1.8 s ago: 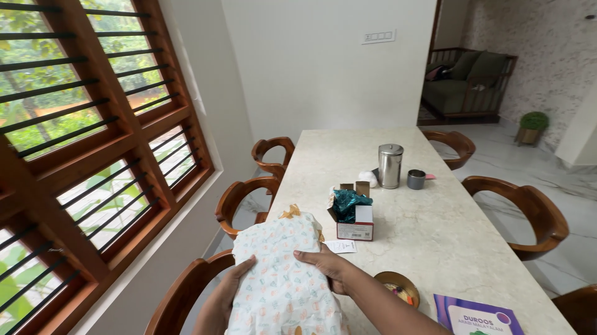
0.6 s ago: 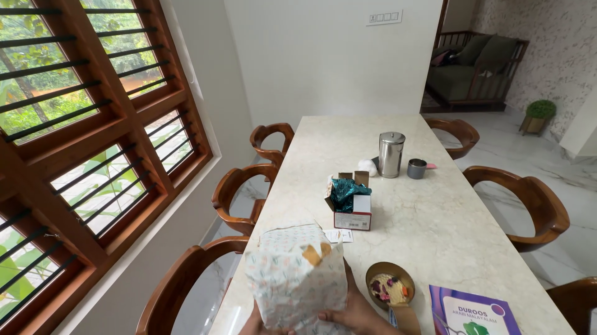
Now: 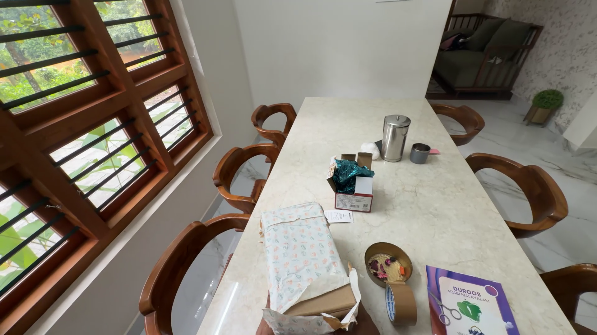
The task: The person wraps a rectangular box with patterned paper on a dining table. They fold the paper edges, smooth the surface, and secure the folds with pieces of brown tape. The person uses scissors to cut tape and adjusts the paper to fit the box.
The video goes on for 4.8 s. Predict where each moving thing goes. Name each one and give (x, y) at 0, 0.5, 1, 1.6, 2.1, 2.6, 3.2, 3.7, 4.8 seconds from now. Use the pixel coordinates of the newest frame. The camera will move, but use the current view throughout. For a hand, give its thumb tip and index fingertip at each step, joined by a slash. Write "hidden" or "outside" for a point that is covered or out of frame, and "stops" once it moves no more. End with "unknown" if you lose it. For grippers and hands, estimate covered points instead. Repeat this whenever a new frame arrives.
left hand: (304, 318)/(275, 274) (291, 323)/(264, 281) (292, 330)/(286, 294) (276, 307)/(271, 306) (275, 310)/(265, 292) (322, 315)/(327, 296) (326, 322)/(325, 294) (310, 319)/(306, 287) (282, 305)/(269, 289)
right hand: (319, 328)/(337, 269) (332, 319)/(353, 261) (347, 316)/(340, 289) (344, 290)/(354, 289) (342, 293)/(336, 282) (338, 301)/(329, 293) (342, 296)/(336, 281) (341, 292)/(337, 272) (348, 290)/(352, 282)

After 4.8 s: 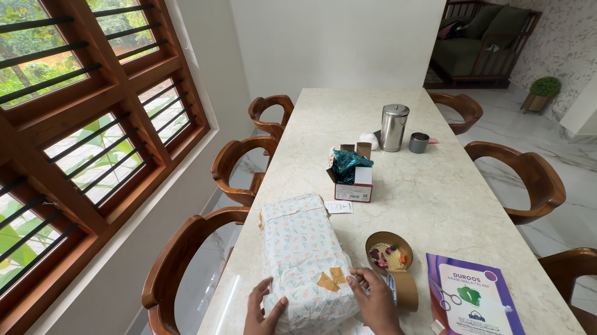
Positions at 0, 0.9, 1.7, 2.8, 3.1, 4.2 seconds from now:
box wrapped in patterned paper: (304, 260) (301, 234) stops
brown tape roll: (403, 290) hidden (409, 279) (396, 294) stops
small metal scissors: (445, 296) (445, 296) (445, 296) (445, 296) (435, 296) (444, 308)
left hand: (283, 297)/(269, 282) (318, 248)/(314, 240) (396, 252)/(399, 248) (391, 269)/(390, 269) stops
right hand: (348, 281)/(351, 273) (378, 258)/(376, 258) (406, 270)/(414, 268) (446, 303)/(450, 294) (446, 304)/(444, 292) (455, 307)/(449, 292)

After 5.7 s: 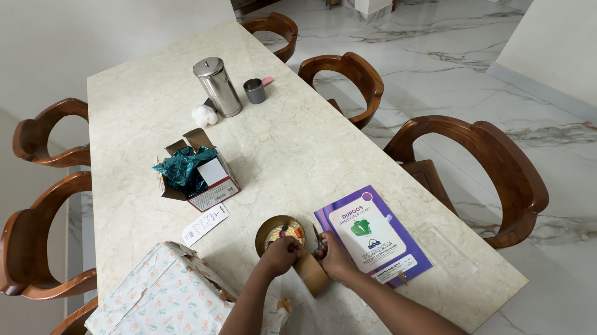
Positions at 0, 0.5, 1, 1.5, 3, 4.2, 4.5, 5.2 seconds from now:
small metal scissors: (320, 244) (318, 253) (324, 252) (320, 230) (300, 235) (296, 241) (296, 241) (327, 230)
left hand: (298, 255)/(299, 251) (304, 263)/(300, 260) (295, 254)/(295, 250) (289, 250)/(293, 246) (285, 244)/(290, 243) (294, 262)/(288, 244) (292, 261)/(289, 241) (296, 261)/(285, 231)
right hand: (317, 261)/(318, 242) (315, 266)/(317, 243) (317, 260)/(318, 250) (320, 230)/(315, 227) (310, 245)/(307, 241) (308, 251)/(304, 245) (311, 250)/(303, 243) (317, 242)/(327, 237)

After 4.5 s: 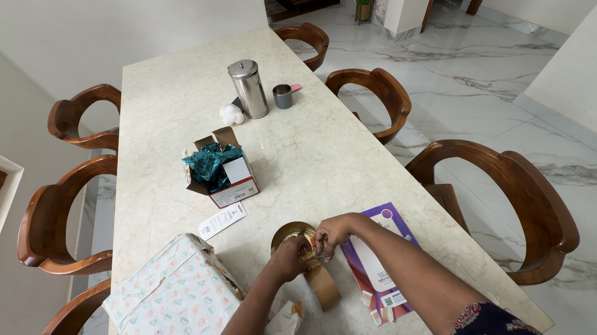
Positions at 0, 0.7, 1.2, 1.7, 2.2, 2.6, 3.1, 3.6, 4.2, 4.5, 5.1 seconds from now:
small metal scissors: (317, 251) (350, 245) (325, 246) (321, 246) (330, 252) (335, 255) (332, 253) (326, 244) (346, 235) (349, 254) (354, 274)
small piece of brown tape: hidden hidden hidden hidden hidden hidden hidden hidden hidden (300, 236) (268, 246)
left hand: (309, 271)/(307, 250) (312, 271)/(304, 239) (310, 271)/(304, 237) (311, 263)/(305, 243) (318, 265)/(313, 244) (317, 272)/(317, 245) (312, 264)/(314, 243) (312, 262)/(308, 244) (296, 255)/(300, 236) (300, 242)/(303, 229) (264, 261)/(266, 238)
right hand: (329, 263)/(321, 254) (335, 255)/(345, 251) (320, 265)/(325, 247) (318, 255)/(321, 240) (321, 257)/(328, 247) (325, 260)/(333, 252) (325, 255)/(332, 247) (319, 253)/(325, 240) (335, 247)/(351, 232) (353, 264)/(359, 253) (265, 241)/(269, 235)

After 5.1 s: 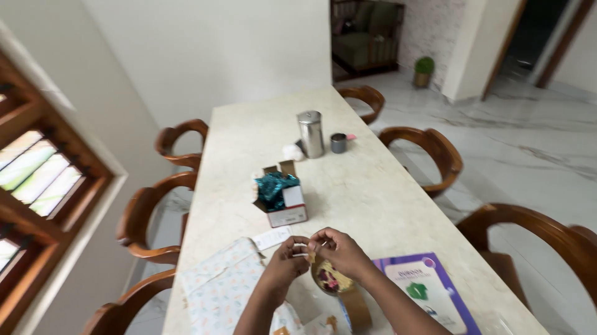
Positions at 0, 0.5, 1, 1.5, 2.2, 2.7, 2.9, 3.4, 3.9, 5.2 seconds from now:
box wrapped in patterned paper: (233, 293) (233, 293) (233, 293) (250, 324) (252, 328) (249, 327) (253, 324) (252, 327) (255, 322) (250, 327)
small metal scissors: (383, 300) (387, 318) stops
small piece of brown tape: (312, 253) (254, 268) (239, 325) outside outside outside stops
left hand: (309, 261)/(312, 244) (260, 279)/(262, 260) outside/(213, 315) outside outside outside outside outside outside outside
right hand: (311, 246)/(314, 244) (263, 264)/(271, 257) (241, 313)/(247, 312) outside outside outside (269, 303)/(275, 303) (290, 333)/(296, 319) (291, 328)/(298, 315) outside/(318, 317)

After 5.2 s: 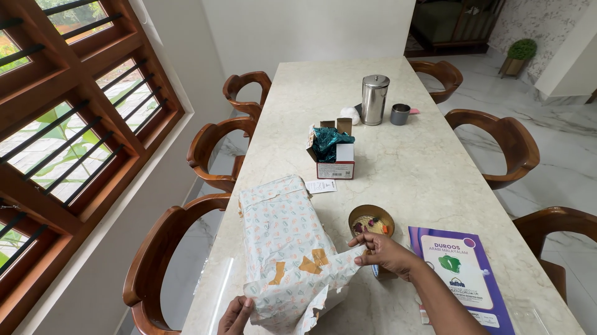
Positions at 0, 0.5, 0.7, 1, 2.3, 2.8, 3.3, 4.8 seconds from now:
box wrapped in patterned paper: (286, 249) (285, 250) (285, 250) (286, 249) (288, 249) (268, 250) (256, 251) (263, 256)
small piece of brown tape: (278, 273) (278, 273) (277, 274) (275, 275) (277, 273) (267, 292) (266, 300) hidden
left hand: (248, 299)/(254, 301) (254, 293)/(256, 295) (254, 293)/(256, 295) (249, 287)/(253, 293) (263, 277)/(250, 273) (255, 290)/(262, 286) (257, 303)/(258, 294) (309, 316)/(325, 267)
right hand: (356, 263)/(351, 247) (300, 268)/(297, 259) (280, 275)/(278, 263) (278, 295)/(274, 269) (329, 249)/(328, 248) (297, 260)/(300, 232) (271, 303)/(260, 274) (342, 315)/(340, 308)

